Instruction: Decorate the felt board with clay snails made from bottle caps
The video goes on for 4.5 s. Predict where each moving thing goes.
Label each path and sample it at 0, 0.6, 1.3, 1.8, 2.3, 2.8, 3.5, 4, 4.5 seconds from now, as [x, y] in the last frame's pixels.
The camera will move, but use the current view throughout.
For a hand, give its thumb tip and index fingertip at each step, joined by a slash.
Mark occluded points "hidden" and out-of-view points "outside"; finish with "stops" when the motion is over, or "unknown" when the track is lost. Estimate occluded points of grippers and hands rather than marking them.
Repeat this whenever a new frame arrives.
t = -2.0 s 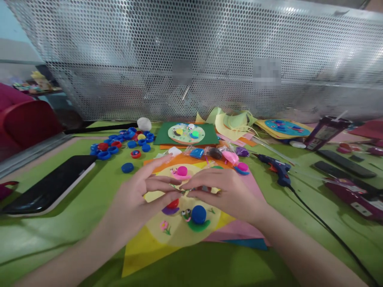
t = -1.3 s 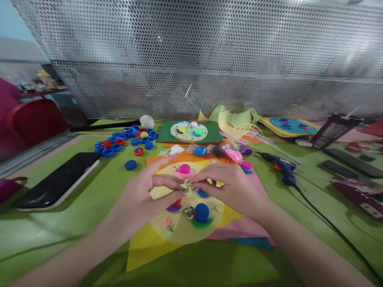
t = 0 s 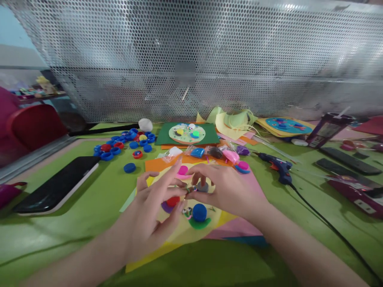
thin green clay strip: [190, 190] hidden hidden hidden hidden hidden [190, 197] [190, 198] [185, 182]
left hand: [180, 201]/[183, 160] [189, 218]/[201, 178] [190, 217]/[200, 176] [189, 213]/[199, 173] [190, 213]/[195, 173] [188, 210]/[186, 168] [189, 200]/[173, 161] [187, 197]/[173, 160] [169, 181]/[177, 154]
right hand: [189, 196]/[187, 177] [184, 204]/[188, 195] [187, 206]/[193, 193] [193, 203]/[197, 190] [196, 206]/[197, 194] [194, 207]/[192, 188] [194, 201]/[186, 195] [195, 196]/[189, 198] [190, 179]/[187, 181]

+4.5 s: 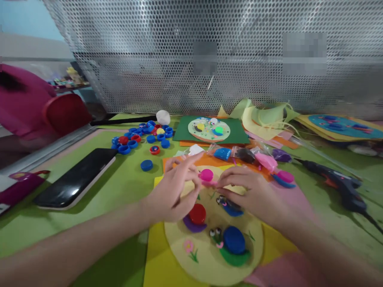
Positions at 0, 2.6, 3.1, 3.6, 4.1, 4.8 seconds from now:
thin green clay strip: [212, 191] [207, 184] [207, 182] [208, 181] hidden hidden
left hand: [195, 190]/[207, 156] [204, 202]/[215, 171] [209, 218]/[214, 167] [203, 215]/[213, 169] [208, 216]/[215, 168] [208, 216]/[216, 168]
right hand: [219, 188]/[216, 190] [219, 190]/[215, 193] [222, 189]/[217, 192] [223, 188]/[220, 192] [228, 190]/[219, 191] [229, 188]/[219, 190]

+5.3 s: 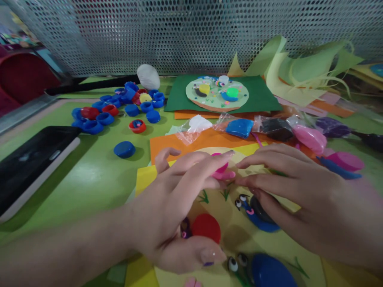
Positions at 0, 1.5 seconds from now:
left hand: [225, 251]/[236, 153] outside/[252, 169]

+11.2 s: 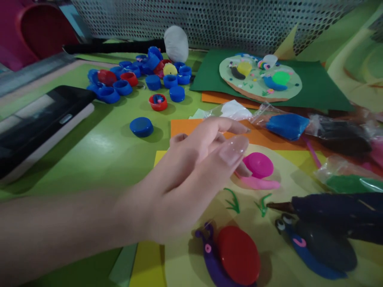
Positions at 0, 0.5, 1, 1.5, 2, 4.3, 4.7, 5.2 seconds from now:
blue bottle cap with yellow clay inside: [141, 127] [141, 127] [141, 127] [141, 127] [141, 127] [141, 127] [111, 125] hidden

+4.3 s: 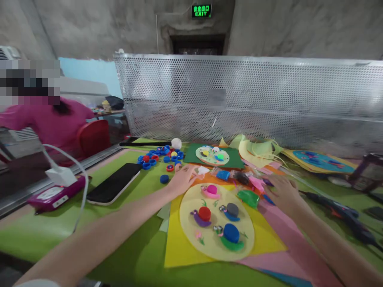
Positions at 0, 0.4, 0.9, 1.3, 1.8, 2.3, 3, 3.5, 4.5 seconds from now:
blue bottle cap with yellow clay inside: [164, 179] [166, 177] [204, 173] [219, 193] [228, 199] [228, 205] stops
right hand: [264, 184]/[260, 179] [259, 187]/[254, 178] [258, 192]/[252, 179] [219, 197]/[216, 184] [226, 208]/[233, 203] [232, 211]/[239, 210] [225, 211]/[233, 208] [223, 215]/[234, 212] [226, 207]/[217, 190]

